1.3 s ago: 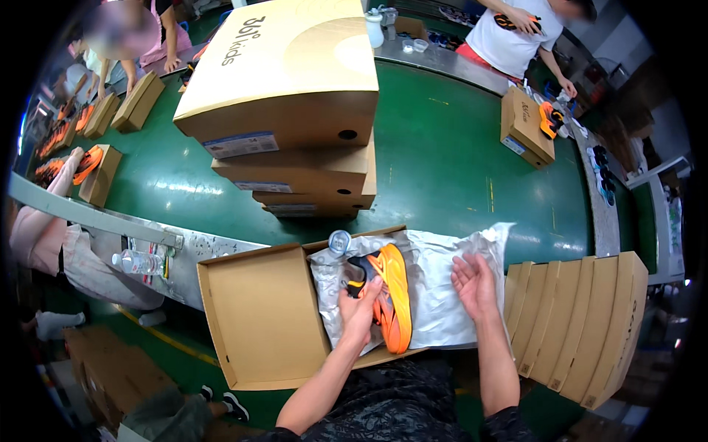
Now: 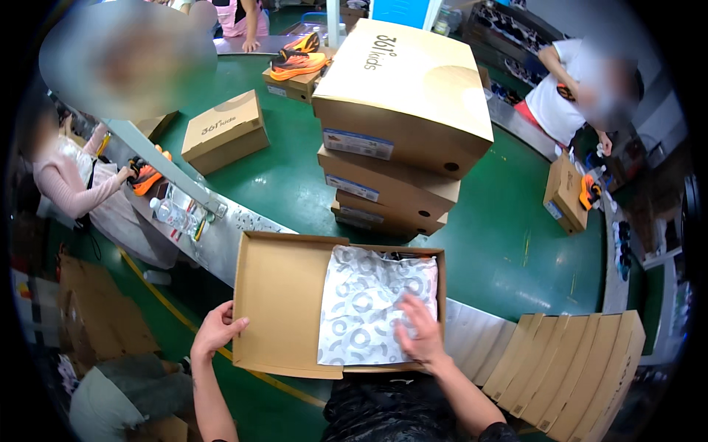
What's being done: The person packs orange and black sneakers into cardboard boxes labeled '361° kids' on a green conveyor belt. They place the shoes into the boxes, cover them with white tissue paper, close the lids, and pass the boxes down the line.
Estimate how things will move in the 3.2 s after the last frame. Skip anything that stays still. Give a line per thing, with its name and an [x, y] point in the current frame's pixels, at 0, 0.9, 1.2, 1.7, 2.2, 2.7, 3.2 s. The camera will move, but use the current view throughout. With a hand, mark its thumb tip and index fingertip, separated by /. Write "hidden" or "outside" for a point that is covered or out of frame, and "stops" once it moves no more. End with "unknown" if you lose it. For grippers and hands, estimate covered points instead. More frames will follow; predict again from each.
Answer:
361° kids cardboard shoebox: [338, 306] [389, 333] [352, 324] [370, 319] [359, 308] [323, 287] [333, 291]
white patterned tissue paper: [374, 307] [396, 348] [368, 337] hidden hidden hidden hidden
left hand: [247, 323]/[235, 304] [362, 396]/[360, 355] [271, 340]/[265, 302] [371, 376]/[385, 348] [343, 364]/[364, 343] [307, 313]/[266, 303] [305, 166]/[299, 166]
right hand: [401, 324]/[407, 301] [445, 307]/[452, 293] [446, 320]/[444, 312] [431, 339]/[431, 326] [414, 326]/[419, 320] [344, 349]/[340, 343] [496, 229]/[488, 226]

